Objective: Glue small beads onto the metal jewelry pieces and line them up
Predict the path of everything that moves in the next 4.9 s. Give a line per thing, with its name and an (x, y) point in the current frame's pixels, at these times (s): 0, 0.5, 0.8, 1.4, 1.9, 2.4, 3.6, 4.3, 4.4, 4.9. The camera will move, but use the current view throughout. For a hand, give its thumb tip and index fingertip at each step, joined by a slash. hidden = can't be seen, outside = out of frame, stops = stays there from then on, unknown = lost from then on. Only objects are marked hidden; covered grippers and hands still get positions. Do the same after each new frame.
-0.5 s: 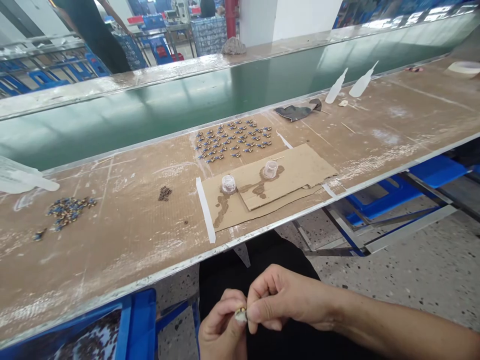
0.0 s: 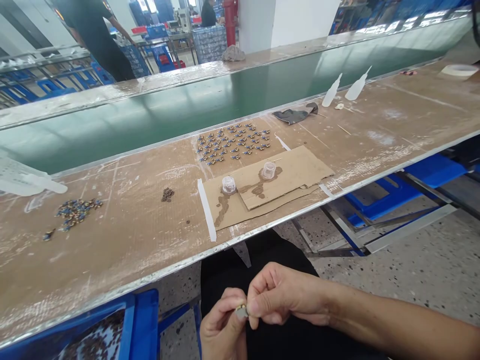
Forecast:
small white-handled knife: (247, 313) (244, 308) (242, 304) (242, 306) (253, 271) (250, 271) (247, 303) (304, 218) (318, 193) (276, 264)
gold metal jewelry piece: (242, 307) (239, 303) (235, 300) (237, 302) (227, 294) (225, 290) (232, 304) (215, 278) (216, 277) (249, 269)
left hand: (247, 313)/(240, 306) (242, 309)/(237, 307) (237, 308)/(234, 304) (238, 306)/(236, 305) (230, 308)/(227, 303) (229, 295)/(229, 297) (235, 308)/(231, 304) (216, 281)/(215, 279) (215, 278)/(215, 277) (253, 272)/(247, 270)
right hand: (249, 314)/(252, 327) (248, 312)/(252, 323) (248, 310)/(250, 321) (247, 310)/(249, 322) (252, 269)/(256, 283) (241, 268)/(237, 283) (243, 315)/(246, 330) (300, 207)/(290, 212) (318, 189)/(310, 188) (269, 273)/(265, 273)

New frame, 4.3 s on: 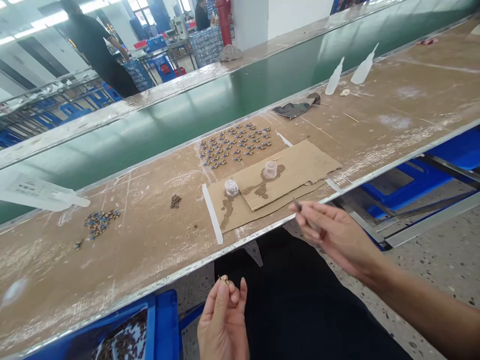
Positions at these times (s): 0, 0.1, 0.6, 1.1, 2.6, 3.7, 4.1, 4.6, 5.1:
small white-handled knife: (307, 218) (321, 191) (279, 267) (282, 273) (274, 263) (268, 277) (270, 272) (271, 280) (271, 286)
gold metal jewelry piece: (223, 280) (224, 279) (253, 272) (262, 281) (267, 292) (254, 275) (256, 280) (261, 280) (261, 282)
left hand: (224, 284)/(224, 281) (223, 281)/(223, 279) (257, 275)/(253, 272) (267, 285)/(261, 280) (267, 287)/(261, 285) (258, 282)/(249, 275) (260, 283)/(252, 278) (267, 289)/(256, 280) (264, 289)/(255, 281)
right hand: (302, 207)/(293, 212) (320, 187)/(313, 185) (270, 277)/(268, 276) (277, 283)/(276, 280) (275, 262)/(280, 268) (270, 272)/(275, 275) (273, 267)/(278, 275) (273, 275)/(280, 278) (276, 280)/(285, 283)

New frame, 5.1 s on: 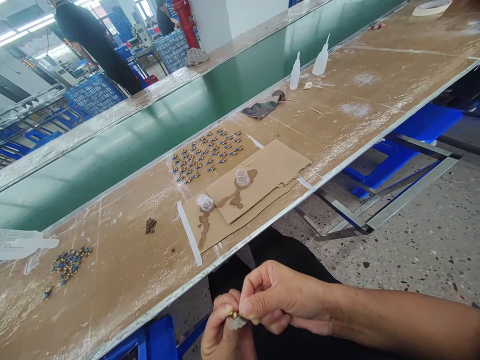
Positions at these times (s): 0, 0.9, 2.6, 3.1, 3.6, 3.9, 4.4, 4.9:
small white-handled knife: (239, 322) (241, 266) (253, 282) (258, 285) (298, 167) (294, 139) (304, 139) (301, 142)
gold metal jewelry piece: (233, 314) (226, 300) hidden hidden hidden (206, 198) (220, 181) (253, 199)
left hand: (234, 322)/(228, 313) (228, 306)/(233, 314) unknown
right hand: (241, 316)/(256, 312) (243, 264)/(248, 271) (239, 308)/(238, 304) (240, 310)/(232, 303) (297, 165)/(286, 175) (290, 134)/(290, 133) (304, 124)/(295, 126) (270, 199)/(260, 197)

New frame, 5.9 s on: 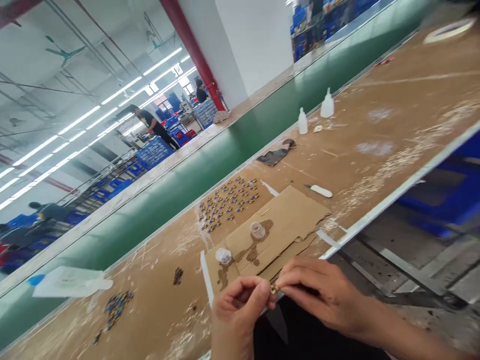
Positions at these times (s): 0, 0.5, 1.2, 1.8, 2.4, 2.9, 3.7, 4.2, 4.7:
gold metal jewelry piece: (273, 289) (249, 226) (261, 222) (261, 221) (244, 229) (191, 304) (195, 305) stops
left hand: (274, 281)/(272, 288) (249, 224)/(244, 228) (257, 219)/(253, 225) (258, 219)/(254, 224) (243, 229)/(236, 233) (189, 305)/(184, 311) (194, 307)/(191, 312) stops
right hand: (289, 286)/(282, 290) (298, 212)/(300, 224) (304, 213)/(298, 212) (305, 212)/(299, 213) (306, 212)/(300, 213) (299, 219)/(296, 218) stops

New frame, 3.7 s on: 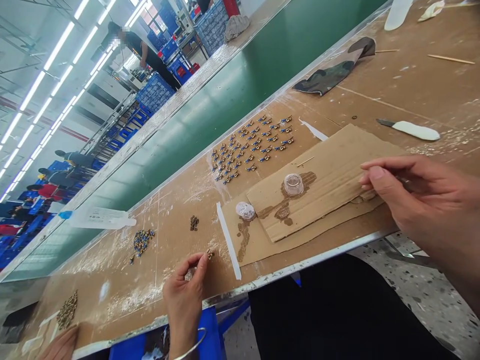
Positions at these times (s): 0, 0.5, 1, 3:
gold metal jewelry piece: (209, 254) (210, 254) (210, 253) (264, 342)
small dark bead: (211, 255) (211, 255) (212, 254) (264, 346)
left hand: (208, 256)/(205, 259) (209, 256)/(205, 259) (209, 255)/(205, 259) (256, 351)/(258, 344)
right hand: (368, 174)/(363, 165) (370, 173)/(364, 164) (372, 172)/(365, 166) (275, 345)/(267, 342)

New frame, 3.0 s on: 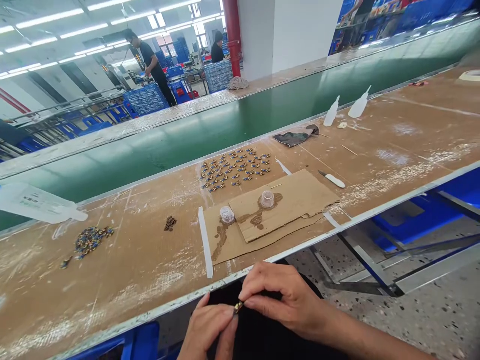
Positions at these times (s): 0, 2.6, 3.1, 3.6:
gold metal jewelry piece: (238, 308) (240, 312) (239, 315) (189, 203)
small dark bead: (240, 304) (237, 308) (236, 311) (189, 202)
right hand: (247, 306)/(241, 305) (249, 313)/(243, 312) (251, 314)/(241, 315) (313, 209)/(305, 204)

